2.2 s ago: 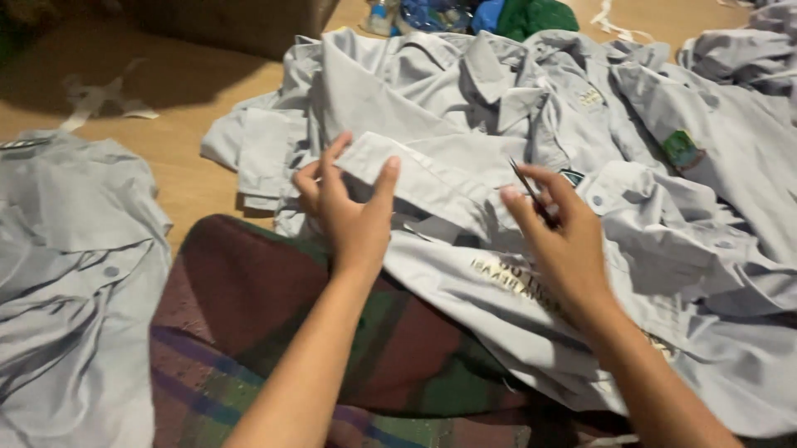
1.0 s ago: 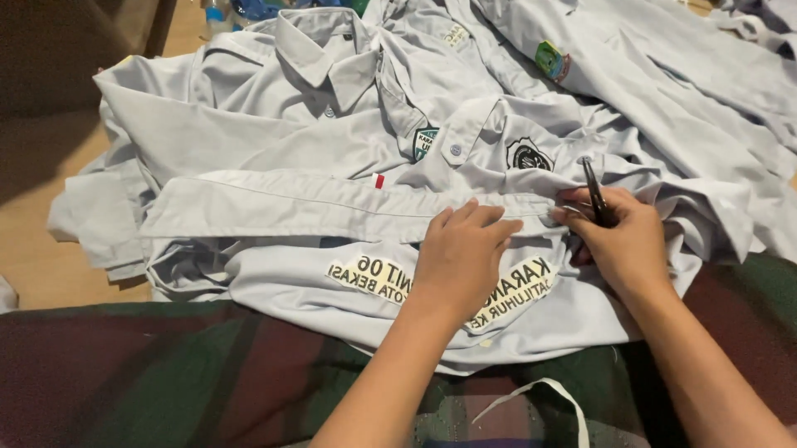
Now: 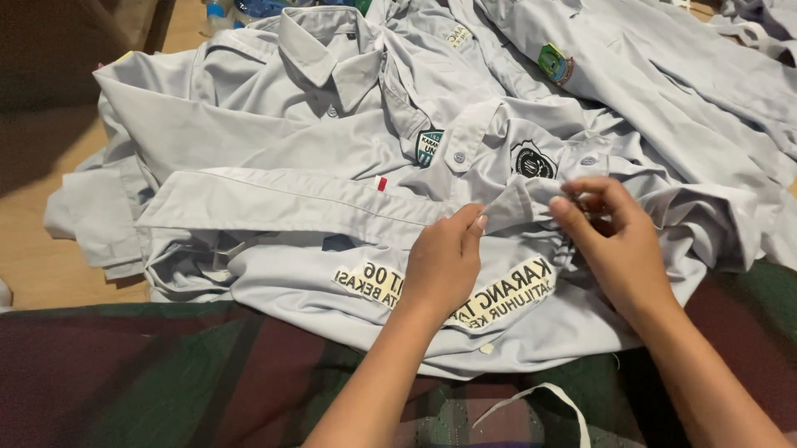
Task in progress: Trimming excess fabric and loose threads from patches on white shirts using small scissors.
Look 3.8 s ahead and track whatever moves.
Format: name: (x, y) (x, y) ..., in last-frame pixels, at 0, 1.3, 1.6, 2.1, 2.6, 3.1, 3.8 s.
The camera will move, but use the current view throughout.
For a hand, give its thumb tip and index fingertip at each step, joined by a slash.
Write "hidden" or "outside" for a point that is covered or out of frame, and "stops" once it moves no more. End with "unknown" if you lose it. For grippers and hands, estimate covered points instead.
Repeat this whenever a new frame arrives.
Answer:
black thread snips: (590, 207) (557, 227) (573, 222) (555, 232) (565, 229) (560, 239) (559, 235)
left hand: (478, 225)/(486, 212) (502, 243)/(504, 233) stops
right hand: (557, 210)/(563, 193) (556, 237)/(547, 219) (567, 226)/(562, 217) (557, 243)/(544, 226) (561, 244)/(550, 216) (558, 248)/(544, 232) (558, 246)/(544, 226)

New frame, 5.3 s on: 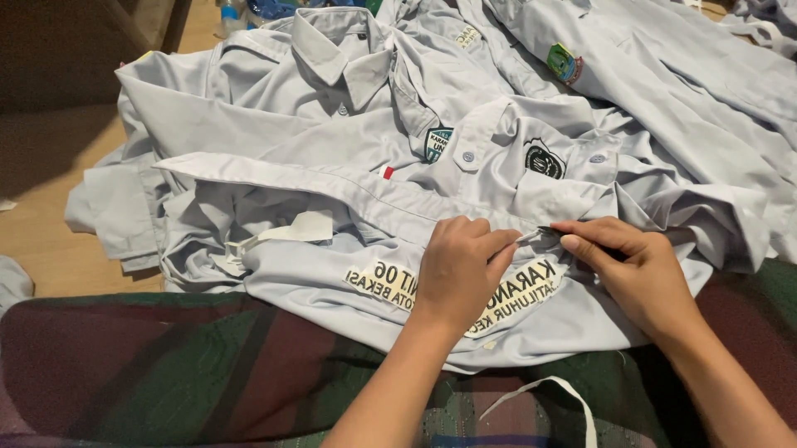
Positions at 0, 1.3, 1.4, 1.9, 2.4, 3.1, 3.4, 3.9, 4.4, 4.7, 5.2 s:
black thread snips: (570, 235) (576, 236) (576, 236) (574, 233) (574, 237) (624, 225) (611, 261) (621, 252) (654, 210) (630, 221) (611, 225)
white shirt with black round emblem and lettering: (455, 245) (459, 244) (459, 244) (458, 243) (458, 244) (471, 241) (479, 233) (476, 229) (471, 229) (472, 236) (465, 241)
left hand: (510, 250)/(514, 236) (514, 249)/(519, 236) (515, 249)/(520, 238) (513, 248)/(518, 236) (514, 248)/(519, 238) (428, 156)/(415, 152) (550, 284)/(526, 235) (514, 274)/(499, 256) (471, 268)/(471, 246) (501, 339)/(485, 340) (275, 238)/(250, 235)
right hand: (568, 246)/(555, 228) (574, 244)/(557, 226) (572, 244)/(558, 227) (575, 245)/(559, 227) (572, 246)/(558, 228) (590, 236)/(593, 206) (581, 272)/(565, 255) (579, 263)/(566, 225) (629, 226)/(614, 221) (610, 232)/(619, 199) (563, 228)/(640, 166)

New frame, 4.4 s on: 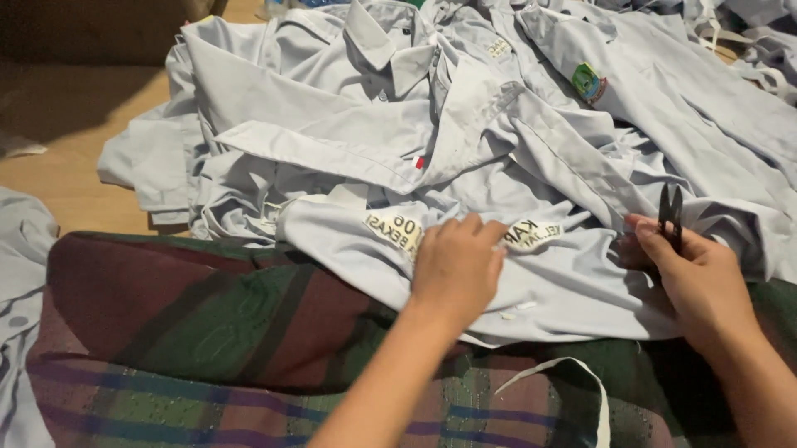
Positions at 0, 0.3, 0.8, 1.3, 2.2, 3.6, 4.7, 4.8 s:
black thread snips: (670, 219) (646, 228) (626, 232) (607, 213) (569, 174) (558, 173) (502, 195) (502, 194)
left hand: (497, 252)/(499, 231) (526, 311)/(507, 315) (314, 202)/(287, 197) (492, 160)/(507, 201) (395, 190)/(383, 174) (483, 182)/(474, 188) (475, 186)/(470, 195) (475, 185)/(469, 195)
right hand: (646, 232)/(630, 228) (626, 236)/(638, 206) (582, 229)/(659, 181) (547, 329)/(506, 291) (517, 193)/(519, 176) (569, 165)/(551, 171) (497, 203)/(503, 187) (496, 204)/(502, 187)

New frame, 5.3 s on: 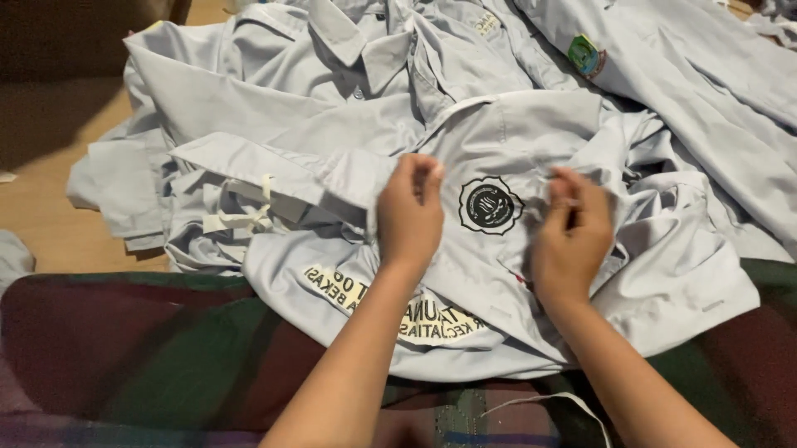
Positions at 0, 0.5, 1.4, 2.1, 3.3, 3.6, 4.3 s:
black thread snips: (572, 214) (689, 220) (664, 208) (596, 255) (602, 251) (588, 249) (611, 240)
white shirt with black round emblem and lettering: (488, 243) (483, 245) (482, 237) (471, 240) (480, 244) (481, 243) (492, 243)
left hand: (439, 169)/(435, 171) (415, 192)/(407, 174) (544, 230)/(540, 231) (543, 230)/(542, 238) (537, 220)/(537, 223) (534, 216)/(536, 217) (510, 214)/(510, 194)
right hand: (554, 182)/(551, 170) (680, 202)/(694, 207) (673, 215)/(653, 204) (598, 275)/(603, 245) (603, 271)/(608, 242) (591, 268)/(591, 239) (613, 258)/(620, 231)

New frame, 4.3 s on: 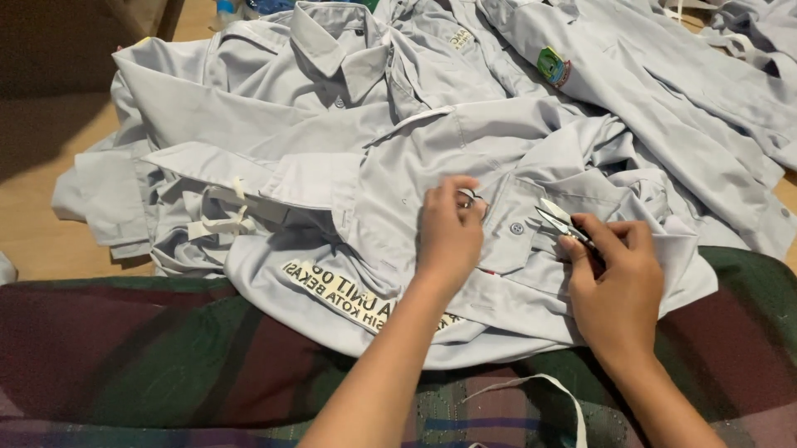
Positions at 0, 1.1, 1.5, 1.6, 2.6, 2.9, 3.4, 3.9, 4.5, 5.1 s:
black thread snips: (567, 229) (522, 229) (602, 215) (600, 221) (605, 208) (530, 218) (557, 198) (629, 201) (631, 212) (619, 216)
left hand: (477, 209)/(477, 190) (495, 219)/(495, 223) (501, 220)/(496, 199) (534, 232)/(524, 200) (496, 238)/(497, 232) (487, 230)/(488, 223) (503, 247)/(514, 237) (535, 242)/(516, 246) (528, 233)/(520, 231) (480, 178)/(483, 209)
right hand: (569, 245)/(575, 220) (546, 247)/(535, 226) (596, 229)/(609, 206) (589, 232)/(602, 208) (563, 212)/(572, 221) (505, 236)/(509, 213) (520, 214)/(535, 235) (593, 194)/(592, 213) (606, 204)/(591, 207) (657, 195)/(607, 191)

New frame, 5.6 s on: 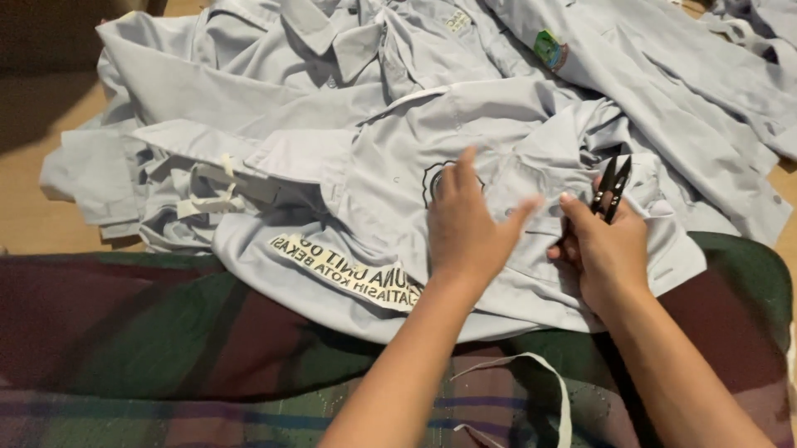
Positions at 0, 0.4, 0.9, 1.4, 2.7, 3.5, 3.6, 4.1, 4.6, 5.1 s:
black thread snips: (609, 193) (606, 191) (589, 184) (580, 210) (569, 167) (562, 168) (563, 168) (562, 172) (558, 197) (500, 189)
white shirt with black round emblem and lettering: (448, 214) (449, 216) (463, 217) (417, 213) (405, 211) (401, 203) (402, 202) (403, 203) (398, 205) (393, 204)
left hand: (537, 209)/(471, 151) (473, 200)/(442, 181) (435, 173)/(439, 189) (338, 172)/(263, 135) (470, 202)/(453, 168) (478, 179)/(471, 176) (478, 175)/(472, 181) (475, 200)/(485, 185) (471, 170)/(464, 173) (459, 165)/(454, 173)
right hand: (565, 195)/(583, 185) (564, 195)/(590, 173) (556, 196)/(556, 175) (567, 218)/(561, 199) (560, 176)/(551, 161) (541, 181)/(527, 172) (543, 180)/(528, 170) (540, 185)/(527, 175) (537, 189)/(533, 173) (501, 203)/(503, 176)

